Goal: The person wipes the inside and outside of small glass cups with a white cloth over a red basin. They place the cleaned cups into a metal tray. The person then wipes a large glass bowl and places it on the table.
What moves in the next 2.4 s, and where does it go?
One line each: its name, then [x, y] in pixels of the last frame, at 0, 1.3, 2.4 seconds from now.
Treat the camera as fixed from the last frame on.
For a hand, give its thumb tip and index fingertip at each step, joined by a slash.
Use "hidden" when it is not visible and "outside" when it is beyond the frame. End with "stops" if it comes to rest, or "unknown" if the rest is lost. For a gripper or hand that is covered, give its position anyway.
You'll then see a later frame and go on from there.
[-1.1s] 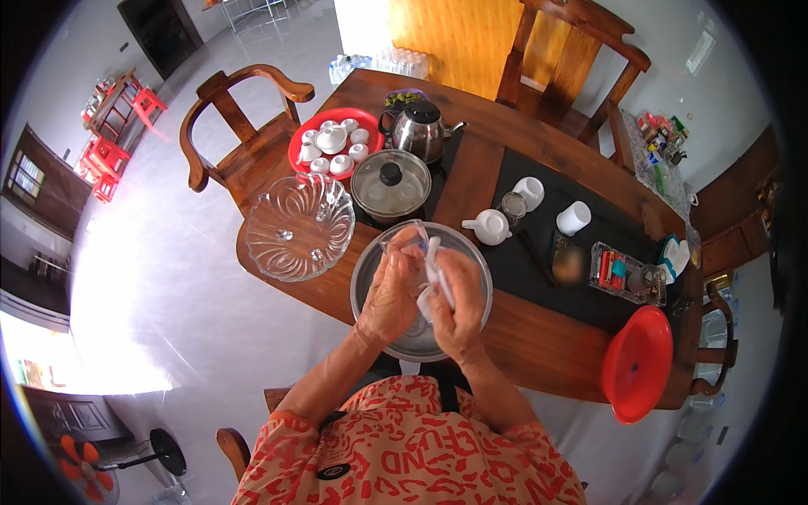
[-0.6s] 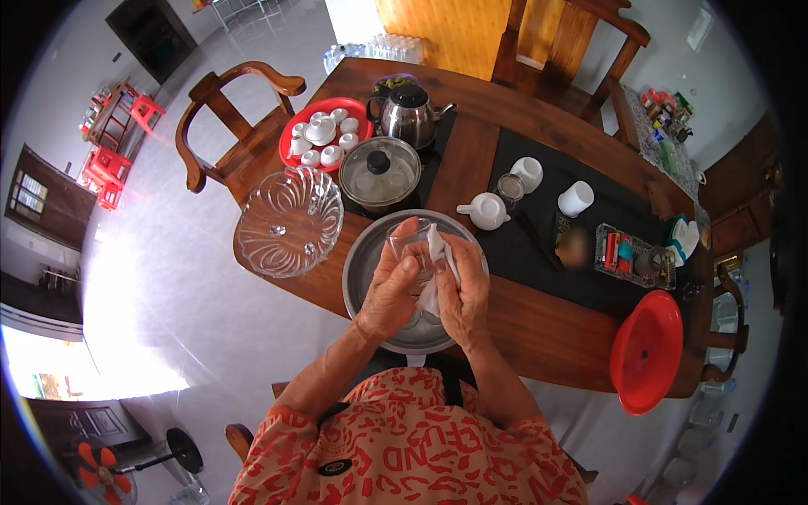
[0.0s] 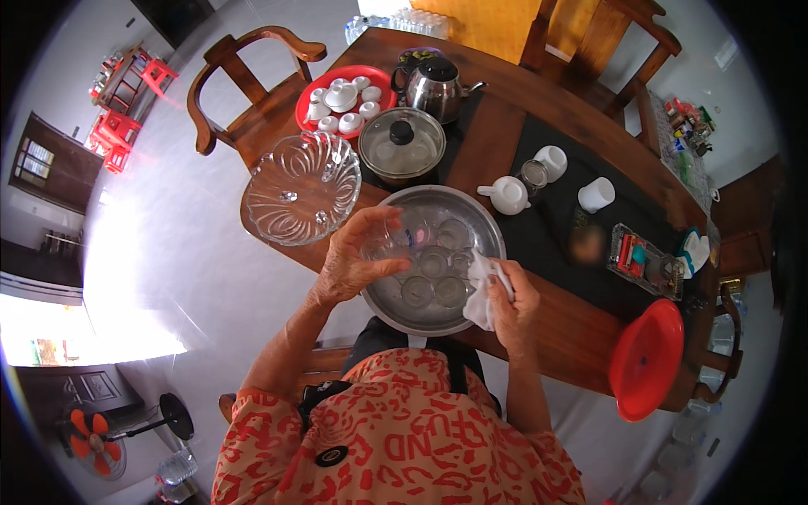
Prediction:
small clear glass cup: [389, 242] [374, 214] [412, 255]
white cloth: [485, 288] [493, 298] [446, 274]
left hand: [406, 267]/[394, 206] [360, 222]/[393, 201] [415, 274]/[431, 235]
right hand: [488, 281]/[488, 264] [503, 287]/[499, 276] [447, 287]/[438, 261]

